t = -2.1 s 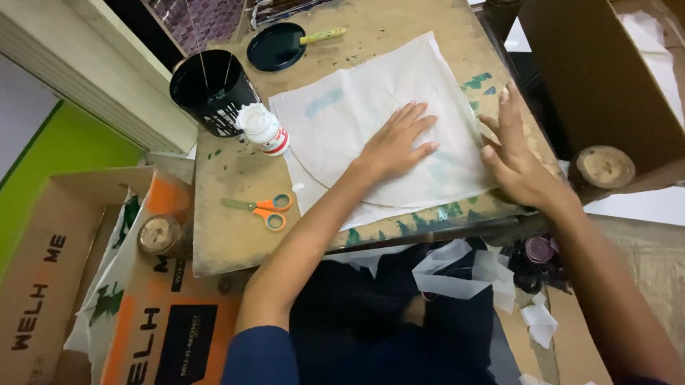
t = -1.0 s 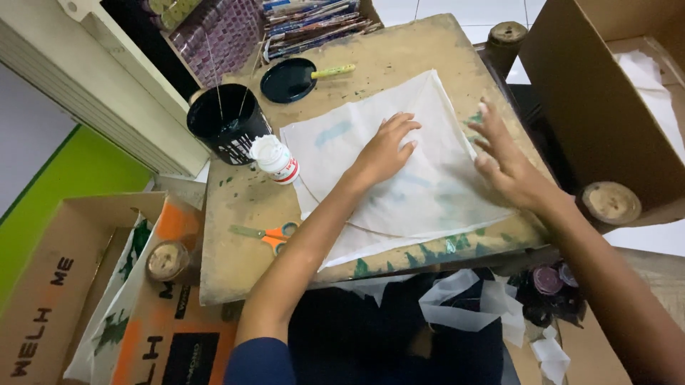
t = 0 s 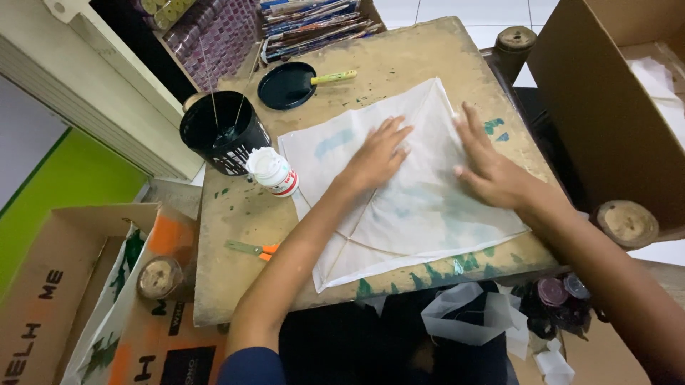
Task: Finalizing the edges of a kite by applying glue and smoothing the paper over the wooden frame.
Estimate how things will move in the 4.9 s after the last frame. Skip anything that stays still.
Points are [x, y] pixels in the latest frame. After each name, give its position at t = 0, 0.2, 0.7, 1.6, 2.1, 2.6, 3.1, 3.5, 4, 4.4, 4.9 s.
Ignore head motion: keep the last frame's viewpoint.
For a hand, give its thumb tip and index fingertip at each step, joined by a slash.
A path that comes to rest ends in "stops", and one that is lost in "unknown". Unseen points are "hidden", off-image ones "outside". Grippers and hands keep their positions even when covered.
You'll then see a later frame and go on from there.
left hand: [407, 148]/[413, 127] [407, 152]/[406, 127] [410, 151]/[404, 126] [411, 149]/[404, 126] [419, 127]/[416, 113] [425, 121]/[423, 98] [432, 121]/[431, 99] [434, 127]/[431, 106] [436, 134]/[435, 109] [436, 137]/[436, 111] [435, 137]/[437, 115]
right hand: [451, 170]/[451, 114] [466, 152]/[476, 95] [436, 147]/[441, 90] [427, 151]/[421, 103] [471, 86]/[483, 48] [458, 58]/[475, 30] [465, 41]/[484, 23] [465, 44]/[479, 27] [452, 86]/[465, 24] [451, 88]/[464, 32] [460, 88]/[463, 36]

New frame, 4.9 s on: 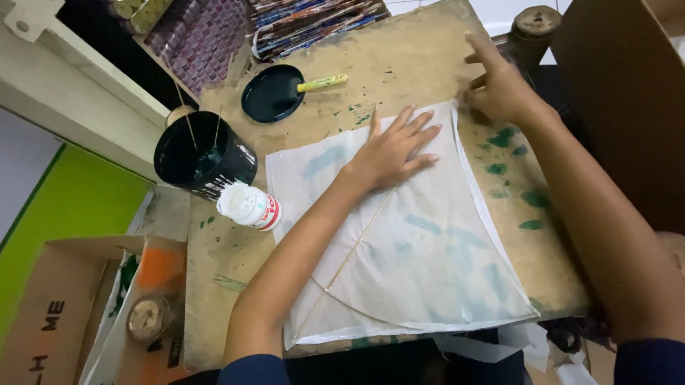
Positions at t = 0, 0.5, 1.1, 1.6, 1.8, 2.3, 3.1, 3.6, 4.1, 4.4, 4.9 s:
right hand: [465, 96]/[467, 34] [455, 99]/[466, 36] [474, 89]/[473, 37] [468, 76]/[484, 42] [473, 82]/[492, 43] [471, 75]/[492, 48] [469, 75]/[488, 50] [468, 77]/[488, 50] [468, 75]/[483, 51] [470, 79]/[486, 41] [461, 144]/[462, 87]

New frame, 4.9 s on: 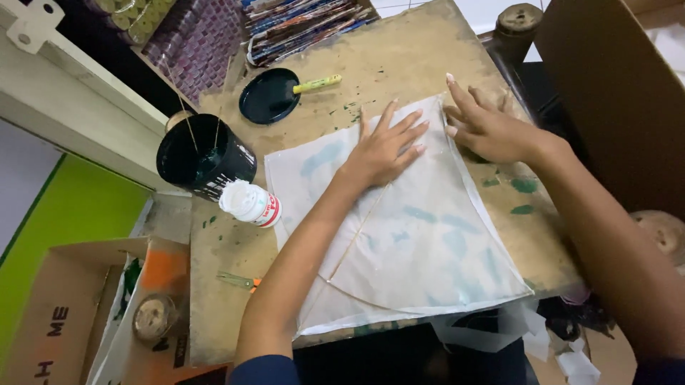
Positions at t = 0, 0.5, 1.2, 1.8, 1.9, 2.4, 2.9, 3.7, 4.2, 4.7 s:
right hand: [449, 135]/[448, 81] [446, 138]/[448, 83] [441, 140]/[440, 90] [445, 144]/[438, 102] [445, 146]/[437, 106] [439, 138]/[438, 90] [440, 119]/[439, 76] [437, 113]/[437, 73] stops

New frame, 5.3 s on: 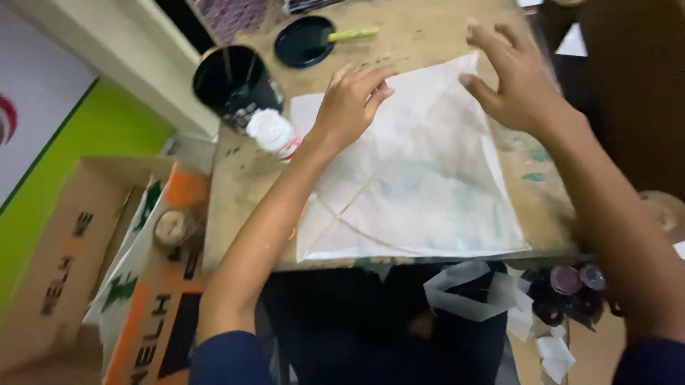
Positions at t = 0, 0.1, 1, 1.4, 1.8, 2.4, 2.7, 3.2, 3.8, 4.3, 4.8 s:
white paper kite with wooden frame: [398, 171] [405, 172] [390, 163] [394, 159] [396, 157] [421, 150] [427, 149] [430, 148] [430, 149] [431, 145] [438, 132]
left hand: [388, 89]/[395, 75] [372, 102]/[381, 89] [316, 155]/[318, 132] [360, 179]/[357, 148] [358, 179]/[353, 145] [392, 162]/[388, 125] [408, 135]/[393, 99] [389, 133]/[374, 100] [373, 142]/[370, 101] [374, 152]/[377, 115] [357, 143]/[356, 111]
right hand: [465, 78]/[472, 27] [452, 123]/[450, 78] [403, 197]/[399, 153] [432, 176]/[431, 137] [437, 172]/[434, 135] [464, 138]/[462, 92] [438, 141]/[451, 95] [432, 141]/[453, 99] [431, 142]/[449, 92] [420, 154]/[433, 108] [439, 133]/[437, 87]

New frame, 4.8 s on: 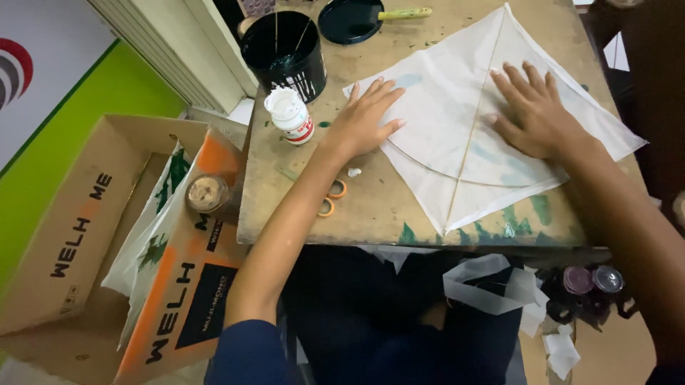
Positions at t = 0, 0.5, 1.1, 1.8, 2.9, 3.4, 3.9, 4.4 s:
white glue jar with red label: [290, 117] [290, 117] [280, 110] [324, 103] [335, 117] [334, 114] [313, 106] [313, 106]
left hand: [400, 122]/[402, 91] [314, 100]/[311, 74] [291, 128]/[265, 91] [328, 125]/[321, 82] [333, 135]/[329, 97] [333, 136]/[325, 92] [305, 109]/[283, 69] [415, 110]/[422, 90]
right hand: [491, 117]/[492, 71] [396, 113]/[393, 56] [312, 133]/[286, 95] [365, 136]/[341, 108] [366, 142]/[345, 123] [364, 136]/[341, 117] [394, 131]/[384, 96] [443, 142]/[448, 102]

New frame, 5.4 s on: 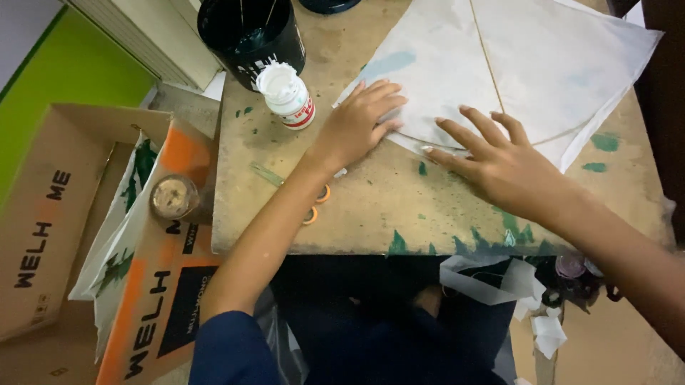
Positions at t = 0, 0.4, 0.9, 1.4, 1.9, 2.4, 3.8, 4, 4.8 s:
white paper kite with wooden frame: [495, 80] [497, 77] [495, 74] [495, 74] [495, 74] [497, 82] [524, 58] stops
left hand: [400, 124]/[404, 105] [391, 114]/[396, 93] [394, 130]/[408, 115] [395, 129]/[402, 113] [394, 127]/[404, 110] [395, 128]/[401, 111] [411, 111]/[422, 91] [406, 112]/[418, 90] [406, 108]/[417, 86]
right hand: [461, 176]/[429, 151] [481, 146]/[428, 130] [444, 153]/[415, 138] [483, 182]/[437, 152] [457, 150]/[413, 128] [500, 186]/[452, 163] [487, 133]/[446, 115] [471, 151]/[427, 114] [457, 128]/[427, 104]

